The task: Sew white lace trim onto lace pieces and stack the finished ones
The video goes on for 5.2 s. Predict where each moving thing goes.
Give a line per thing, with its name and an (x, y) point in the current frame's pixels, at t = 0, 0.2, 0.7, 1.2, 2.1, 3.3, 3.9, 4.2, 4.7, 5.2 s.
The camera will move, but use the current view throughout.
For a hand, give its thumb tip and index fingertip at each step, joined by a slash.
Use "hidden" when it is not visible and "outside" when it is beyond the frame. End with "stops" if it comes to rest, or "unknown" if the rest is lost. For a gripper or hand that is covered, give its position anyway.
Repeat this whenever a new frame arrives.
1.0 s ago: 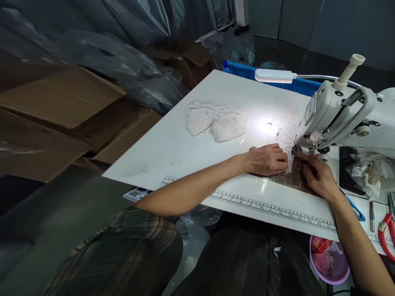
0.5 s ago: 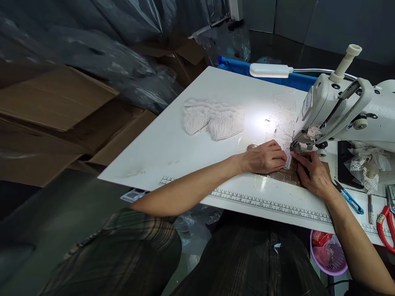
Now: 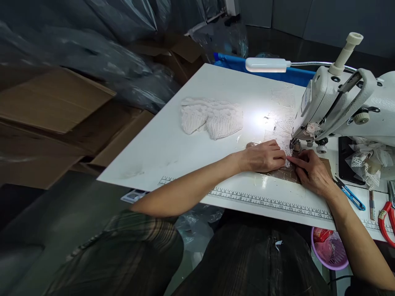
white lace piece: (284, 151) (284, 152) (283, 146) (283, 140) (283, 133) (281, 123) (283, 127) stops
white lace piece: hidden hidden hidden hidden hidden hidden (219, 119) (214, 119) (275, 167) (280, 171)
left hand: (283, 160)/(279, 165) (281, 160)/(277, 166) (280, 166)/(278, 167) (280, 167)/(281, 161) (282, 165)/(286, 152) (285, 158)/(290, 134) (229, 118)/(225, 123) (230, 117)/(227, 126) (270, 166)/(279, 150) (268, 157)/(276, 133)
right hand: (297, 165)/(285, 157) (297, 165)/(286, 157) (295, 165)/(286, 156) (296, 161)/(287, 151) (299, 160)/(291, 151) (304, 157)/(300, 150) (301, 158)/(300, 152) (301, 158)/(300, 154) (277, 181)/(279, 187) (289, 176)/(289, 174)

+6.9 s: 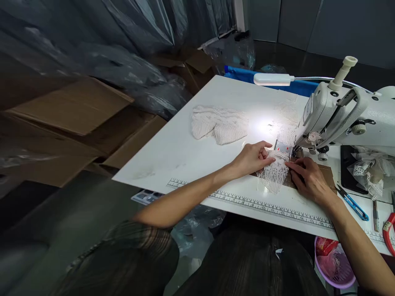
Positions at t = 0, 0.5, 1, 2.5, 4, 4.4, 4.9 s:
white lace piece: (275, 169) (274, 168) (274, 168) (275, 170) (280, 166) stops
left hand: (274, 160)/(273, 148) (271, 163)/(272, 148) (271, 162)/(272, 149) (278, 162)/(281, 160) (286, 164)/(293, 157) (287, 164)/(290, 159) (286, 166)/(291, 161)
right hand: (292, 171)/(284, 163) (292, 171)/(283, 162) (294, 171)/(284, 161) (292, 177)/(280, 170) (296, 172)/(286, 165) (297, 172)/(286, 166) (297, 171)/(288, 163)

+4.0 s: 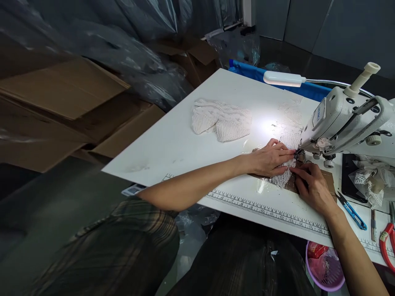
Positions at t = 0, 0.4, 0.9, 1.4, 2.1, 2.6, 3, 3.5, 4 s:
white lace piece: (282, 169) (284, 168) (284, 168) (286, 163) (286, 157) (290, 155) (289, 152) (289, 159) (289, 159)
left hand: (288, 167)/(295, 160) (289, 167)/(292, 162) (288, 169)/(293, 164) (290, 165)/(294, 156) (288, 145)/(295, 140) (289, 170)/(287, 172) (293, 163)/(290, 164) (292, 161)/(291, 162) (288, 170)/(286, 172)
right hand: (298, 176)/(288, 168) (298, 176)/(288, 169) (299, 175)/(290, 166) (298, 171)/(292, 160) (305, 174)/(300, 160) (303, 174)/(297, 167) (302, 173)/(297, 169) (301, 175)/(292, 169) (302, 173)/(294, 162)

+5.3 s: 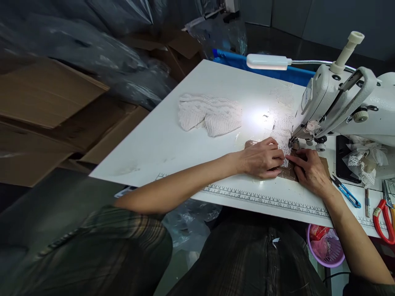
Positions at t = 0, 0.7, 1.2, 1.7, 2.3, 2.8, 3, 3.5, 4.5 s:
white lace piece: (283, 150) (282, 141) (282, 137) (283, 134) (282, 130) (282, 125) (282, 124) (281, 129) (281, 128)
left hand: (279, 170)/(279, 167) (279, 171)/(278, 164) (280, 170)/(282, 157) (281, 167)/(283, 153) (283, 166)/(286, 147) (284, 159)/(288, 140) (285, 157)/(289, 138) (277, 147)/(271, 130) (271, 155)/(272, 153)
right hand: (295, 164)/(284, 156) (294, 162)/(285, 153) (293, 160)/(285, 149) (294, 160)/(285, 149) (306, 145)/(302, 154) (302, 153)/(300, 151) (301, 155)/(298, 151) (300, 159)/(297, 153) (302, 164)/(297, 160)

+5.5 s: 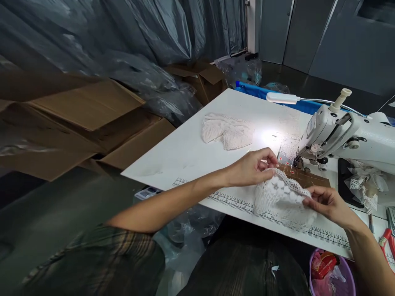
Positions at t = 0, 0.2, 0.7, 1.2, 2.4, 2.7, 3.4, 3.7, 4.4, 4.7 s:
white lace piece: (283, 197) (293, 181) (294, 182) (277, 176) (276, 177) stops
left hand: (275, 173)/(275, 169) (273, 165)/(277, 162) (281, 184)/(281, 181) (279, 173)/(276, 155) (275, 171)/(274, 158) (274, 172)/(275, 158) (277, 165)/(272, 155) (271, 167)/(273, 155) (272, 168)/(272, 151) (284, 175)/(286, 173)
right hand: (300, 198)/(299, 200) (303, 176)/(309, 180) (306, 177)/(317, 179) (291, 168)/(289, 167) (293, 179)/(287, 169) (295, 181)/(287, 170) (295, 187)/(284, 180) stops

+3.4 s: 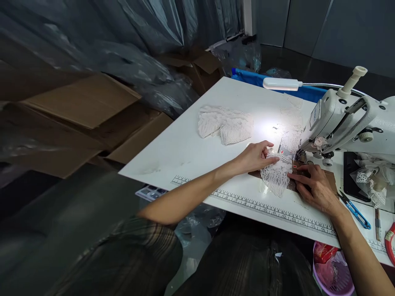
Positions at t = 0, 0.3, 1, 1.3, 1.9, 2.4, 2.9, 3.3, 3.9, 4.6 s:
white lace piece: (277, 173) (278, 173) (277, 173) (279, 174) (283, 172) (284, 170) (285, 170) (286, 170) (288, 168) (285, 160)
left hand: (279, 160)/(273, 148) (272, 161)/(274, 148) (273, 162)/(273, 145) (285, 169)/(288, 167) (291, 171)/(292, 162) (289, 169)/(296, 161) (289, 168)/(296, 160) (289, 168)/(295, 159) (289, 173)/(293, 167) (293, 146)/(293, 141)
right hand: (298, 181)/(286, 175) (297, 181)/(286, 175) (296, 181)/(285, 175) (297, 181)/(285, 174) (298, 179)/(288, 171) (298, 178)/(290, 169) (299, 176)/(290, 169) (299, 176)/(291, 169) (298, 175)/(293, 165) (300, 173)/(294, 162)

